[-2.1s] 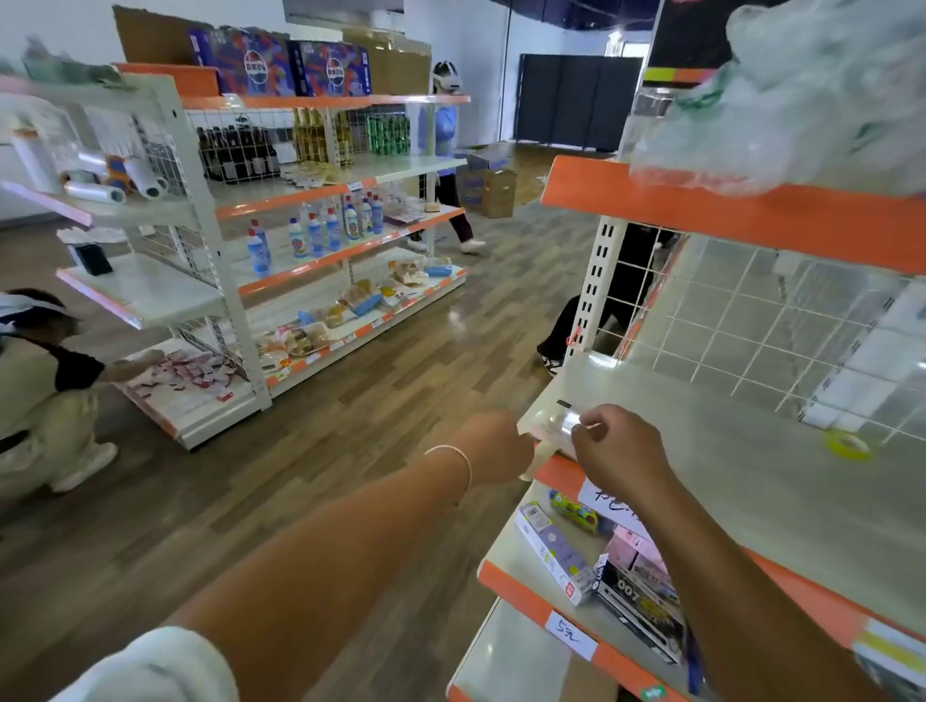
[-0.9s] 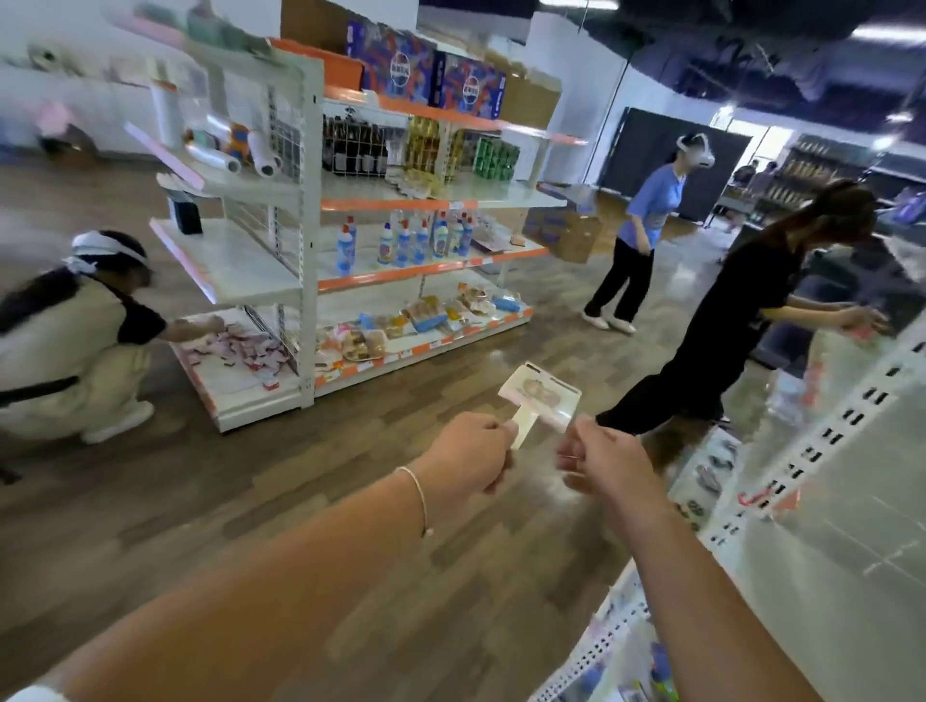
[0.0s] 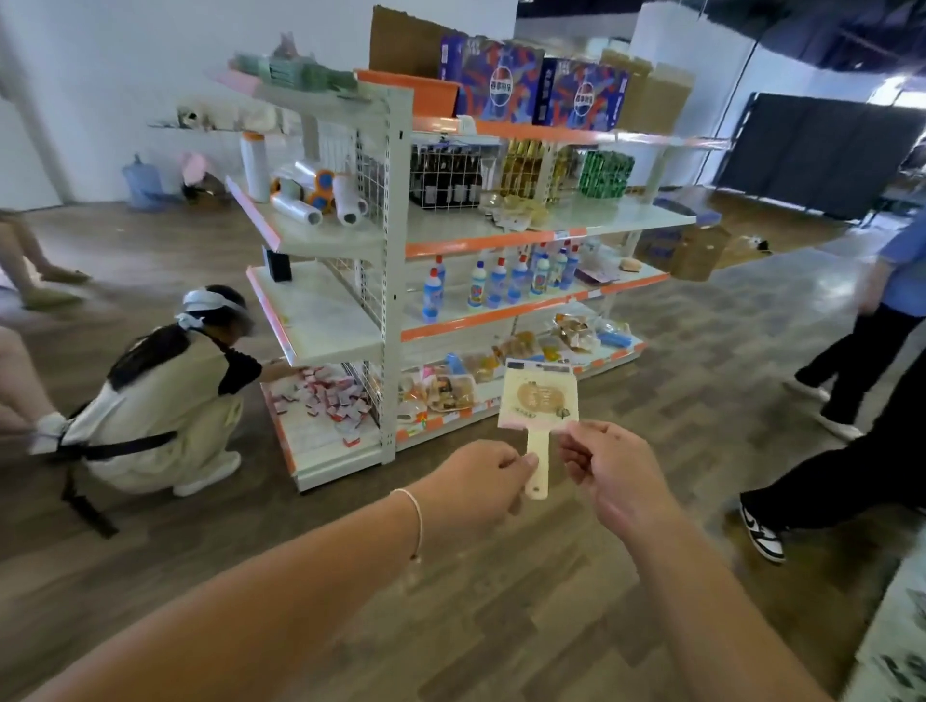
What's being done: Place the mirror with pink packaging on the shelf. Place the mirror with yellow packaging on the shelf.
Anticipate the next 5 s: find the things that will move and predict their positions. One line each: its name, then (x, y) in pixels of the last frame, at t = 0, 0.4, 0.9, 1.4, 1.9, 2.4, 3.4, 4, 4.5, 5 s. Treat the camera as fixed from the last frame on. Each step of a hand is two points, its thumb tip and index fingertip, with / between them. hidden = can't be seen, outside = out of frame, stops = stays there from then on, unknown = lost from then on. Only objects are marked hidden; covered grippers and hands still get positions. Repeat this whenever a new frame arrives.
cream hand mirror in pink packaging: (538, 401) (617, 305) (606, 267) (586, 225) (558, 210) (537, 205) (442, 219) (426, 228) stops
left hand: (536, 451)/(530, 487) (567, 324)/(572, 340) (564, 269)/(566, 280) (563, 219)/(567, 233) (541, 211)/(544, 216) (526, 203)/(528, 206) (436, 220)/(437, 221) (425, 226)/(417, 229) (438, 246)/(432, 242) (476, 208)/(470, 210)
right hand: (566, 429)/(558, 430) (641, 323)/(635, 324) (624, 281)/(620, 281) (600, 236)/(598, 237) (569, 219)/(567, 221) (550, 208)/(548, 211) (455, 218)/(455, 217) (443, 225)/(435, 227) (454, 230)/(445, 226) (490, 215)/(486, 213)

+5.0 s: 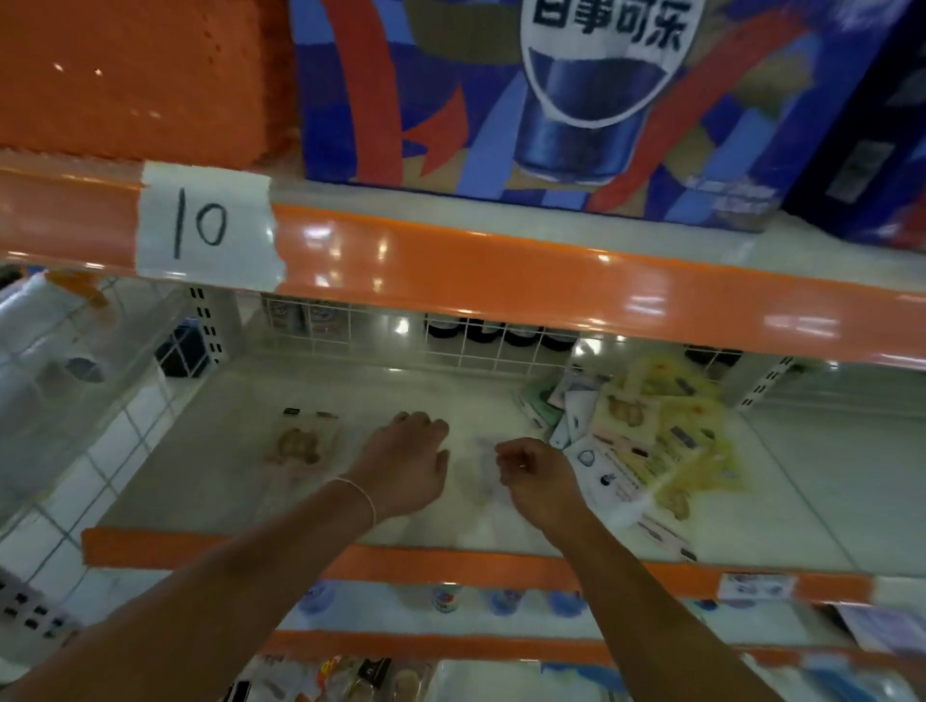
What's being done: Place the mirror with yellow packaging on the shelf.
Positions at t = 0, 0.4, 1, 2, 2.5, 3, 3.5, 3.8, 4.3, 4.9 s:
cream hand mirror in pink packaging: (627, 411) (627, 411) (627, 411) (567, 451) (529, 474) (442, 450) (320, 415) (306, 424) (285, 437) (285, 437)
left hand: (448, 447)/(442, 433) (581, 491)/(566, 465) (582, 519)/(564, 483) (538, 483)/(535, 428) (521, 503)/(540, 415) (465, 484)/(417, 428) (350, 429)/(270, 407) (335, 424)/(261, 425) (479, 413)/(447, 403) (594, 473)/(562, 458)
right hand: (506, 463)/(489, 458) (623, 472)/(618, 455) (632, 459)/(627, 452) (608, 473)/(608, 469) (579, 468)/(567, 436) (496, 464)/(487, 468) (435, 487)/(432, 490) (437, 485)/(436, 494) (534, 458)/(521, 461) (659, 486)/(659, 464)

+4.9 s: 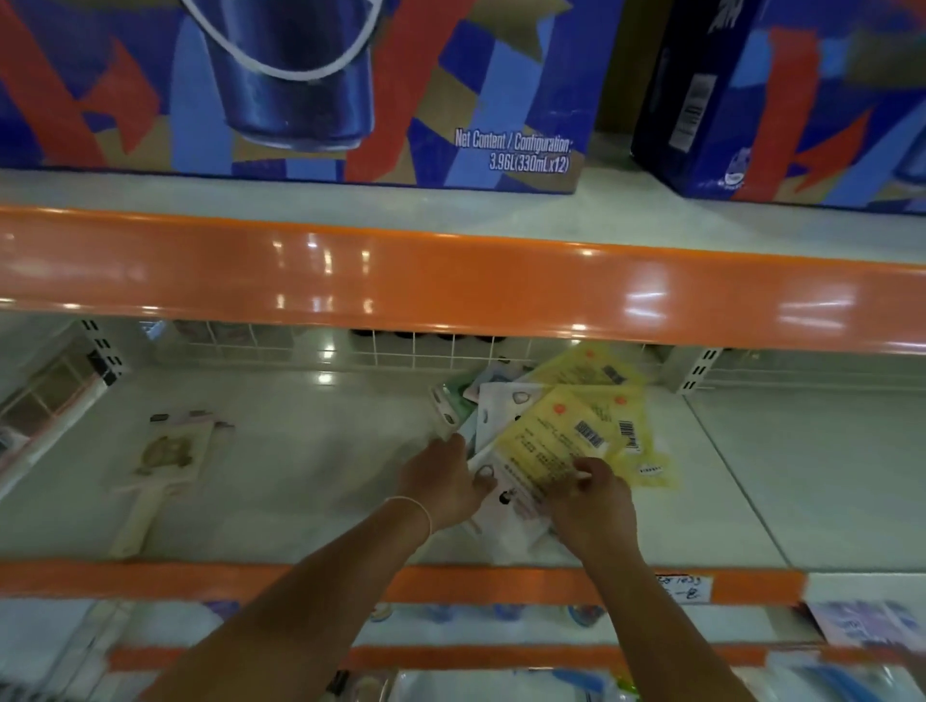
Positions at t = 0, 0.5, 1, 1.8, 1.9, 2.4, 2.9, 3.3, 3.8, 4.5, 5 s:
mirror in yellow and white packet: (538, 456) (504, 465) (509, 450) (750, 460) (760, 458) (768, 465) (768, 465) (768, 465) (768, 465) (768, 465) hidden
mirror in yellow and white packet: (600, 415) (600, 415) (600, 415) (600, 415) (600, 415) (600, 415) (571, 428) (553, 450) (557, 467) (676, 462) (782, 467)
left hand: (494, 472)/(465, 457) (473, 483)/(451, 483) (477, 470)/(456, 482) (661, 470)/(655, 455) (658, 469)/(651, 452) (621, 458)/(595, 419) (547, 484)/(541, 475) (515, 451)/(488, 447) (518, 461)/(506, 424) (592, 456)/(581, 429) (657, 459)/(652, 437)
right hand: (559, 483)/(568, 458) (521, 467)/(557, 445) (518, 490)/(549, 460) (805, 489)/(796, 460) (812, 488)/(801, 462) (707, 449)/(700, 435) (612, 445)/(635, 408) (574, 494)/(606, 428) (573, 487)/(571, 471) (672, 484)/(675, 464) (790, 493)/(785, 472)

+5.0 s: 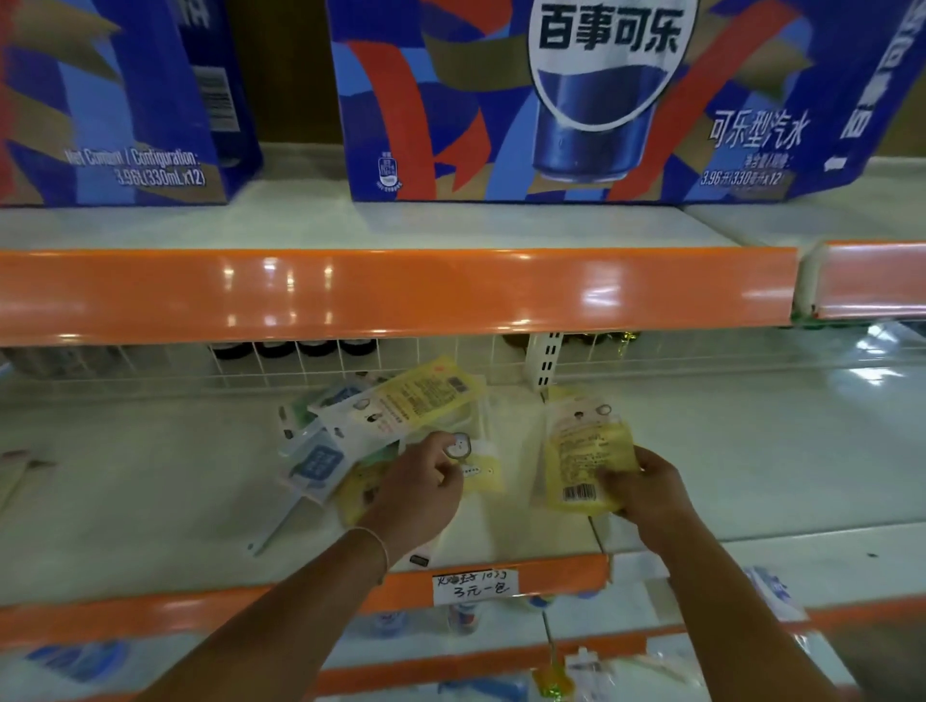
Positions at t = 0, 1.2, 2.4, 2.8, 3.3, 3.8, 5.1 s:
mirror in yellow and white packet: (401, 407) (393, 406) (386, 458) (405, 454) (553, 447) (579, 447) (570, 451)
mirror in yellow and white packet: (470, 452) (470, 452) (470, 452) (470, 452) (470, 452) (470, 452) (417, 448)
left hand: (456, 456)/(459, 435) (340, 508)/(341, 504) (362, 465)/(370, 480) (382, 467)/(378, 491) (424, 490)/(417, 504) (439, 482)/(439, 484) (367, 450)/(364, 494)
right hand: (601, 478)/(600, 458) (378, 452)/(364, 447) (423, 501)/(402, 489) (433, 484)/(423, 469) (568, 473)/(567, 468) (598, 460)/(629, 439) (419, 492)/(436, 431)

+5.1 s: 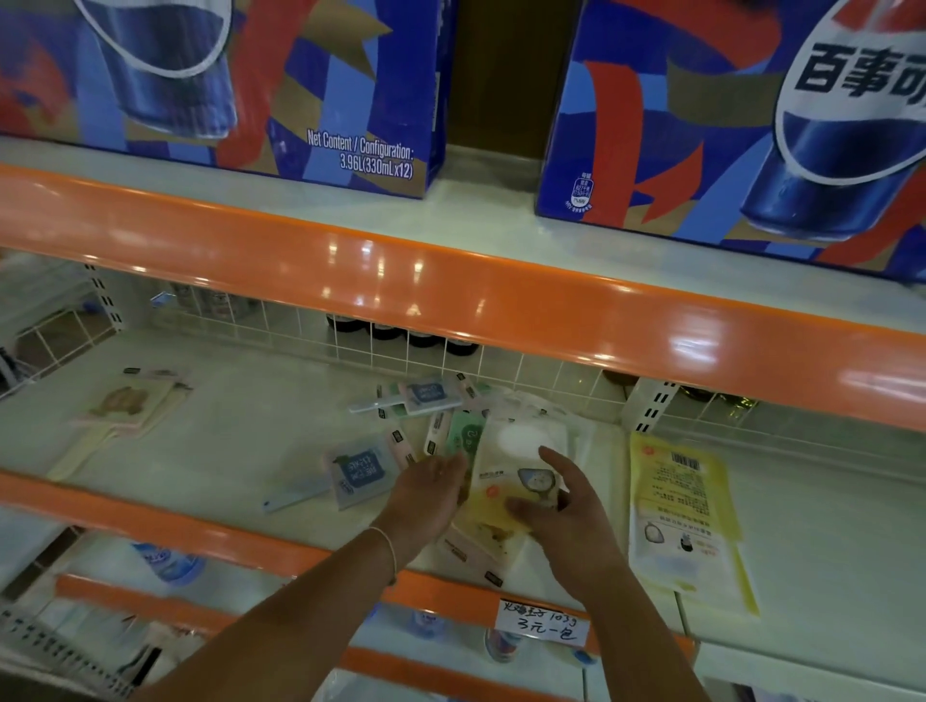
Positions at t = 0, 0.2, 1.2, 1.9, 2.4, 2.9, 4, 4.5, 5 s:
mirror in yellow and white packet: (518, 466) (479, 483) (663, 510) (684, 516) (684, 516) (684, 516) hidden hidden hidden
mirror in yellow and white packet: (574, 439) (574, 439) (574, 439) (574, 439) (549, 466) (539, 486) (688, 498) (692, 501) (699, 511)
left hand: (463, 453)/(453, 495) (447, 436)/(457, 461) (521, 518)/(509, 525) (509, 506)/(502, 503) (492, 498)/(494, 475) (474, 504)/(473, 501) (480, 510)/(475, 509) (477, 508)/(471, 508) (464, 494)/(463, 499)
right hand: (507, 510)/(533, 453) (481, 546)/(513, 454) (666, 525)/(675, 530) (623, 503)/(640, 490) (531, 515)/(564, 484) (546, 504)/(579, 495) (691, 510)/(711, 500) (666, 512)/(689, 487) (532, 479)/(558, 448)

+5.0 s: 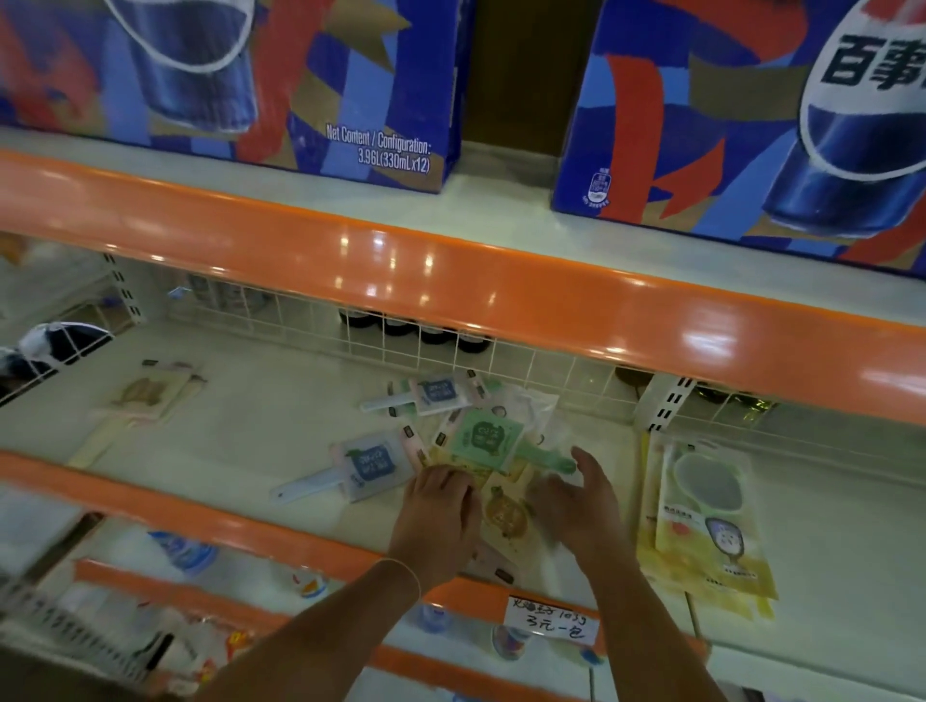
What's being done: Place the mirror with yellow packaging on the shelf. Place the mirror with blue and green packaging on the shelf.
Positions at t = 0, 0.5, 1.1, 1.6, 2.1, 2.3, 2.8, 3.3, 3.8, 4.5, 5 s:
cream hand mirror in pink packaging: (505, 514) (507, 516) (555, 516) (475, 488) (306, 455) (236, 438) (154, 393) (146, 397) stops
blue hand mirror in clear packaging: (372, 463) (372, 463) (372, 463) (372, 463) (372, 463) (372, 463) (372, 463) (372, 463) (375, 464) (372, 455) (268, 421)
left hand: (474, 490)/(472, 495) (474, 506)/(461, 513) (480, 494)/(477, 493) (434, 462)/(449, 468) (266, 415)/(270, 416) (164, 397)/(172, 385) (97, 393)/(103, 371) (230, 408)/(246, 398) (339, 483)/(334, 472) (356, 473)/(325, 491) (248, 441)/(232, 461)
right hand: (542, 476)/(568, 447) (536, 505)/(549, 479) (592, 528)/(607, 502) (500, 520)/(519, 488) (362, 481)/(351, 480) (276, 468)/(265, 467) (175, 429)/(175, 431) (266, 423)/(289, 415) (407, 480)/(414, 462) (408, 484)/(408, 474) (320, 460)/(317, 443)

